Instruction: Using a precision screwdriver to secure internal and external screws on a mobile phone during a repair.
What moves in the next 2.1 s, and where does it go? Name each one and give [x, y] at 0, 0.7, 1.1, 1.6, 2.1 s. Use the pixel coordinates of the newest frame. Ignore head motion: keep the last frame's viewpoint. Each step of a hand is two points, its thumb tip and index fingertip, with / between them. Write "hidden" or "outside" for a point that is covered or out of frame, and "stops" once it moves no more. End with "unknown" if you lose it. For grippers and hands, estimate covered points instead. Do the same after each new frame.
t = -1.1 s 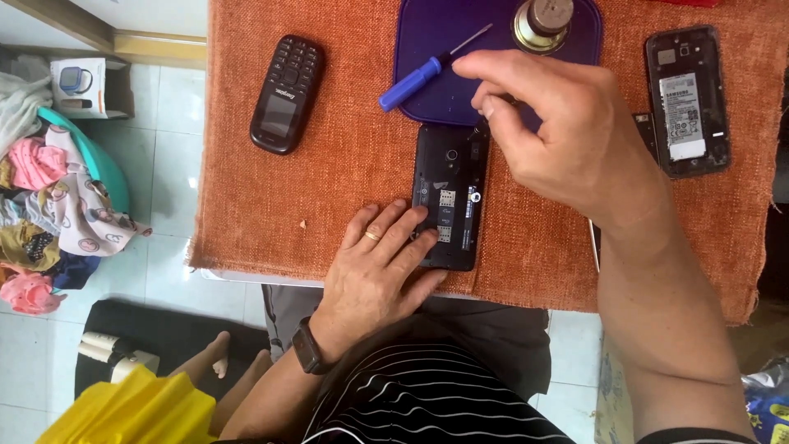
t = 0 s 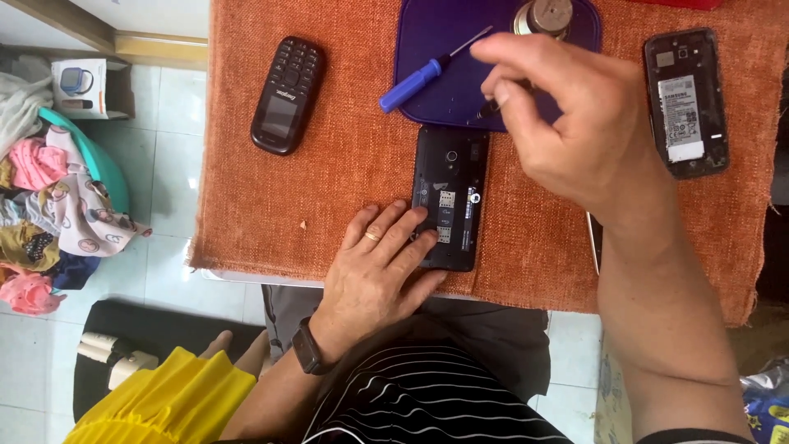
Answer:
black precision screwdriver: [497, 102] [528, 74] [543, 71] [555, 65] [561, 218]
left hand: [449, 270]/[433, 236] [487, 117]/[471, 84] [475, 102]/[467, 85] [464, 92]/[462, 70] [391, 221]/[389, 218]
right hand: [501, 76]/[479, 46] [543, 40]/[524, 3] [559, 36]/outside [573, 28]/outside [568, 191]/[558, 161]

